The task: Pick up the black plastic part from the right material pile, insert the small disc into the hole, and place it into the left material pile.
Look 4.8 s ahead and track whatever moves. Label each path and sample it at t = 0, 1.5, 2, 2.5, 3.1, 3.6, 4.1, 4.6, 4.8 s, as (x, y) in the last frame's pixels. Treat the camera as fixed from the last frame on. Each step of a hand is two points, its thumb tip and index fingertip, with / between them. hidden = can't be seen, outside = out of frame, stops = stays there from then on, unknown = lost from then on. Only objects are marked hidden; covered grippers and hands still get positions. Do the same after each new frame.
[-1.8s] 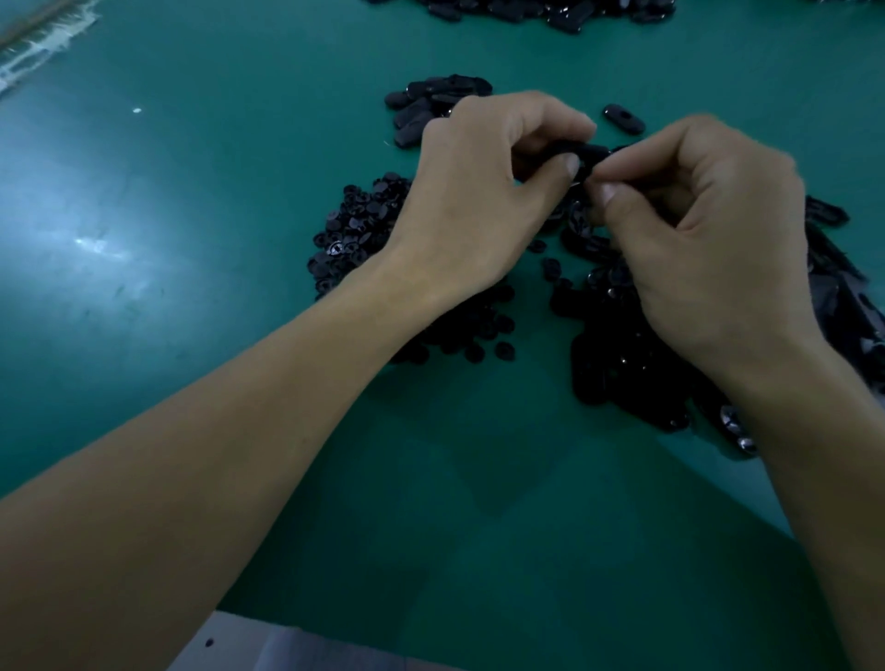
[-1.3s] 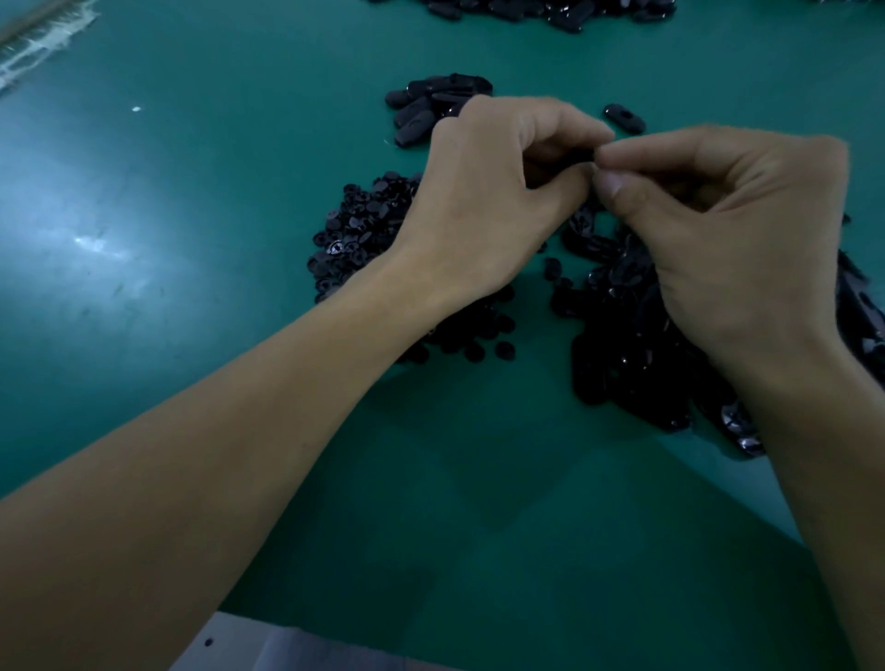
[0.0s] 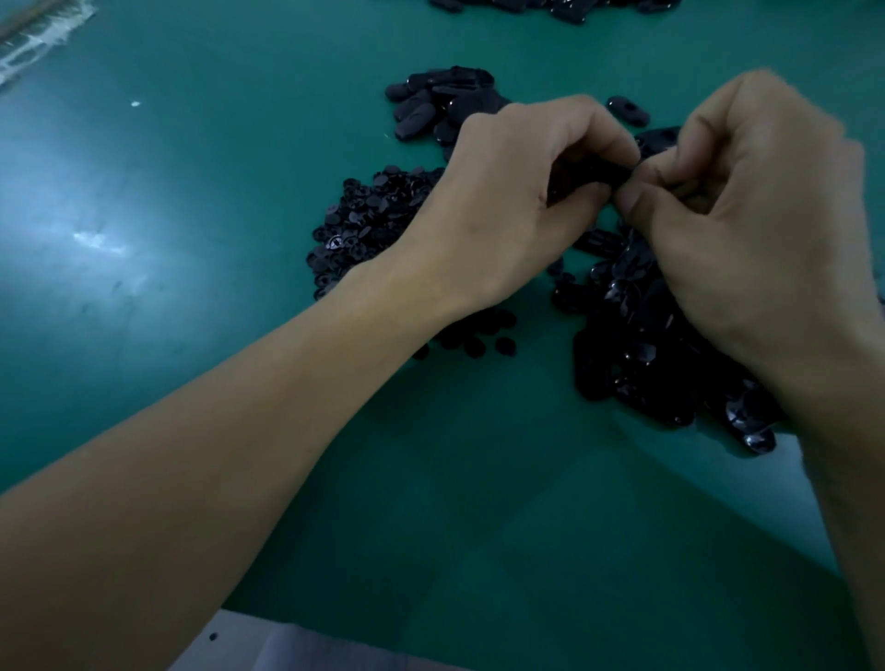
black oblong plastic part: (597, 172) (604, 152) (584, 141) (478, 89) hidden hidden hidden hidden hidden
black oblong plastic part: hidden hidden hidden hidden hidden (685, 180) (624, 127) (635, 135) (648, 125)
left hand: (591, 181)/(615, 149) (598, 178)/(602, 143) (573, 160)/(576, 120) (473, 91)/(500, 78) (525, 119)/(492, 113) (555, 131)/(552, 159) (585, 127)/(589, 135) (598, 144)/(603, 124) (618, 140)/(606, 148)
right hand: (625, 184)/(681, 167) (624, 156)/(626, 152) (634, 149)/(622, 107) (654, 209)/(650, 197) (683, 164)/(652, 149) (683, 172)/(675, 146) (629, 115)/(669, 86) (664, 109)/(660, 110) (666, 108)/(648, 63)

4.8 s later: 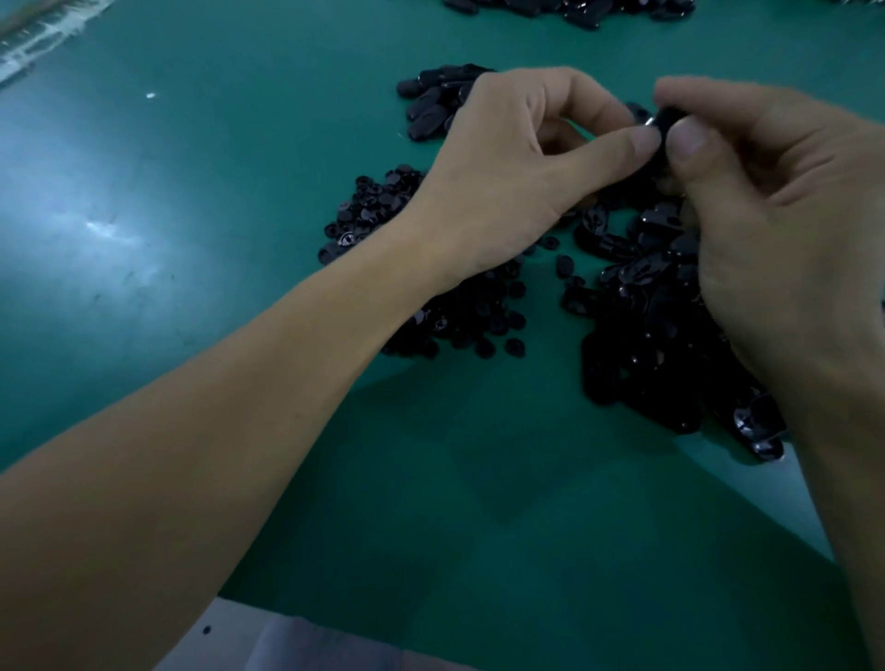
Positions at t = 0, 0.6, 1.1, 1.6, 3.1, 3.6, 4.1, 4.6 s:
black oblong plastic part: (664, 133) (570, 125) (580, 127) (576, 127) (591, 147) (623, 162) stops
small black disc: hidden (530, 251) (533, 250) (536, 249) (603, 169) (632, 155) hidden hidden
left hand: (634, 147)/(621, 154) (558, 86)/(568, 103) (556, 104)/(554, 106) (553, 103)/(550, 107) (570, 139)/(569, 133) (599, 169)/(601, 154) (603, 191)/(609, 158) (606, 176)/(623, 144)
right hand: (683, 117)/(667, 72) (536, 257)/(534, 224) (548, 238)/(539, 220) (545, 235)/(561, 234) (597, 160)/(623, 146) (635, 149)/(642, 133) (629, 160)/(690, 151) (641, 155)/(701, 160)

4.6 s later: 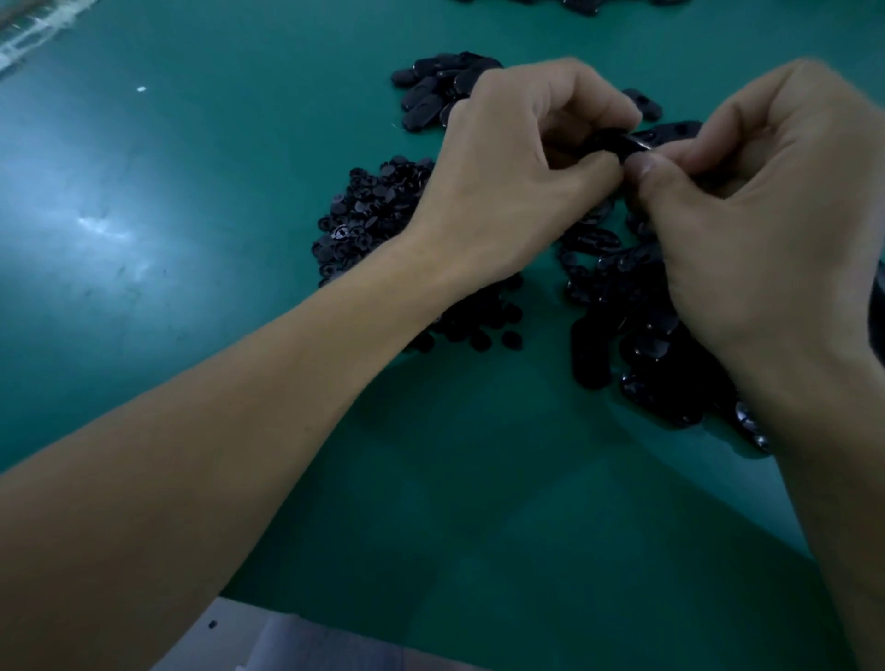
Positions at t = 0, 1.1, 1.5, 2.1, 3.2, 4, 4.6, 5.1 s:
black oblong plastic part: (617, 143) (616, 140) (618, 145) (556, 110) hidden hidden hidden hidden
black oblong plastic part: hidden hidden hidden hidden hidden hidden (640, 134) (615, 126)
left hand: (602, 165)/(619, 131) (605, 165)/(607, 131) (608, 168)/(612, 138) (541, 114)/(534, 81) (519, 94)/(541, 96) (629, 129)/(639, 144) (607, 139)/(621, 126) (607, 99)/(618, 100)
right hand: (638, 142)/(699, 146) (630, 151)/(634, 138) (640, 145)/(648, 143) (645, 163)/(649, 107) (677, 174)/(659, 169) (671, 122)/(634, 102) (673, 103)/(663, 100) (622, 161)/(611, 133)

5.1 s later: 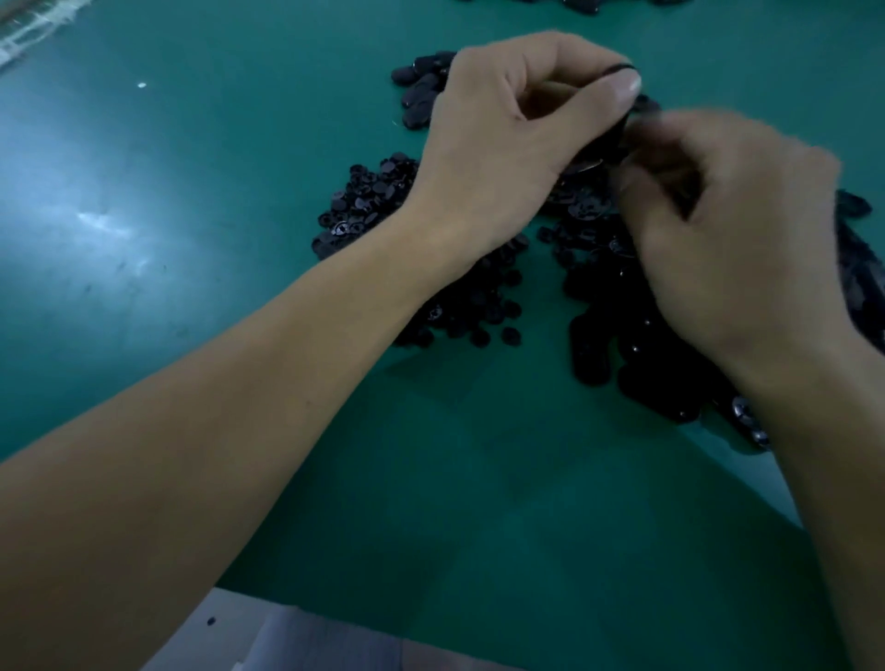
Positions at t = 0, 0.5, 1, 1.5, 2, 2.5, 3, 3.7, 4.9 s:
black oblong plastic part: (617, 122) (582, 106) (581, 106) (581, 110) (584, 112) (585, 107) (580, 112) (586, 121) (627, 161)
small black disc: hidden hidden hidden hidden hidden (522, 259) (588, 205) (626, 139) hidden
left hand: (609, 95)/(620, 96) (554, 95)/(555, 80) (555, 97)/(556, 84) (555, 98)/(555, 87) (560, 98)/(560, 84) (559, 96)/(559, 82) (555, 111)/(553, 100) (557, 122)/(555, 112) (600, 178)/(604, 146)
right hand: (624, 157)/(612, 129) (558, 230)/(551, 211) (546, 225)/(554, 213) (541, 237)/(547, 224) (528, 245)/(524, 233) (527, 253)/(521, 245) (608, 204)/(594, 190) (650, 137)/(630, 99) (527, 583)/(558, 610)

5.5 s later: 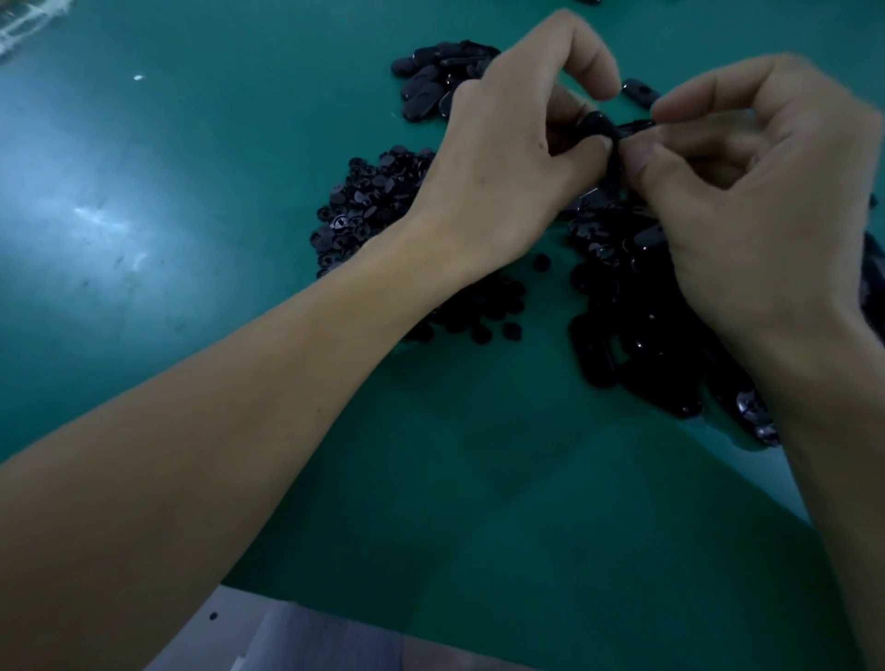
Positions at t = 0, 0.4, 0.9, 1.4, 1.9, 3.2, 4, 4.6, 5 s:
black oblong plastic part: (603, 134) (623, 126) (626, 132) (627, 121) (506, 60) hidden hidden hidden hidden
black oblong plastic part: hidden hidden hidden hidden hidden (636, 143) (560, 99) (591, 119) (597, 121)
left hand: (590, 151)/(592, 106) (608, 152)/(607, 107) (615, 161)/(619, 121) (612, 146)/(614, 109) (504, 59)/(516, 38) (607, 139)/(612, 128) (528, 91)/(542, 65) (568, 100)/(595, 69) (572, 106)/(602, 67)
right hand: (631, 134)/(659, 97) (637, 140)/(641, 105) (645, 135)/(651, 130) (653, 117)/(644, 105) (653, 190)/(644, 198) (654, 131)/(661, 118) (528, 221)/(536, 206) (550, 242)/(558, 244) (590, 201)/(577, 192)

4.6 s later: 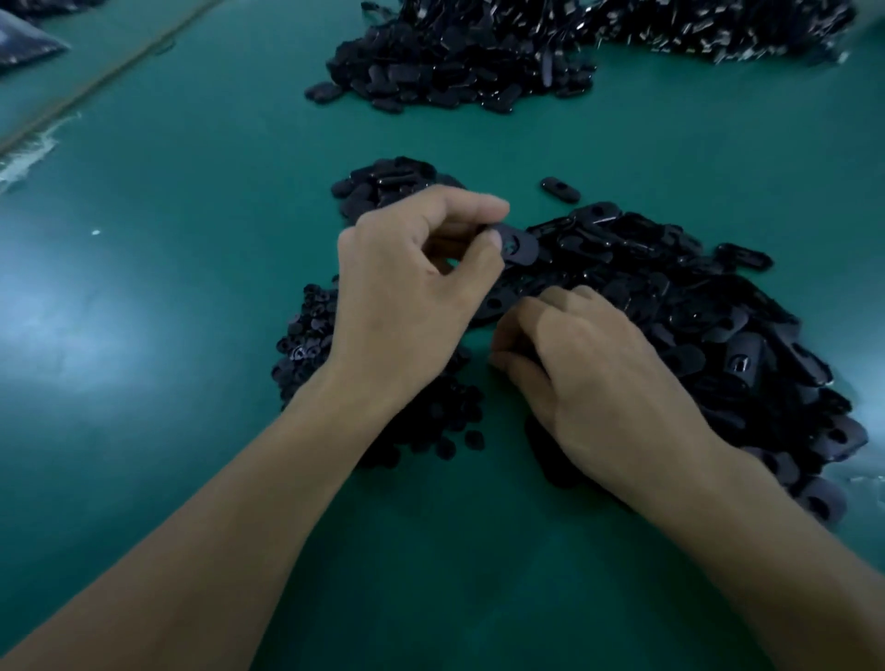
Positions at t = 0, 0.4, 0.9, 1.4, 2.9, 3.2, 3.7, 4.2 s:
black oblong plastic part: (510, 245) (515, 246) (502, 238) (530, 248) (542, 258) (538, 254) (550, 262) (440, 201)
small black disc: hidden (506, 303) (518, 292) (549, 256) hidden hidden hidden hidden
left hand: (488, 231)/(505, 208) (492, 234)/(510, 206) (481, 231)/(495, 205) (518, 261)/(529, 228) (533, 267)/(544, 240) (539, 265)/(534, 236) (549, 276)/(550, 246) (433, 201)/(437, 186)
right hand: (496, 347)/(504, 345) (524, 310)/(512, 300) (537, 297)/(521, 277) (555, 263)/(549, 240) (548, 269)/(538, 236) (545, 264)/(548, 257) (554, 266)/(569, 266) (547, 281)/(545, 246)

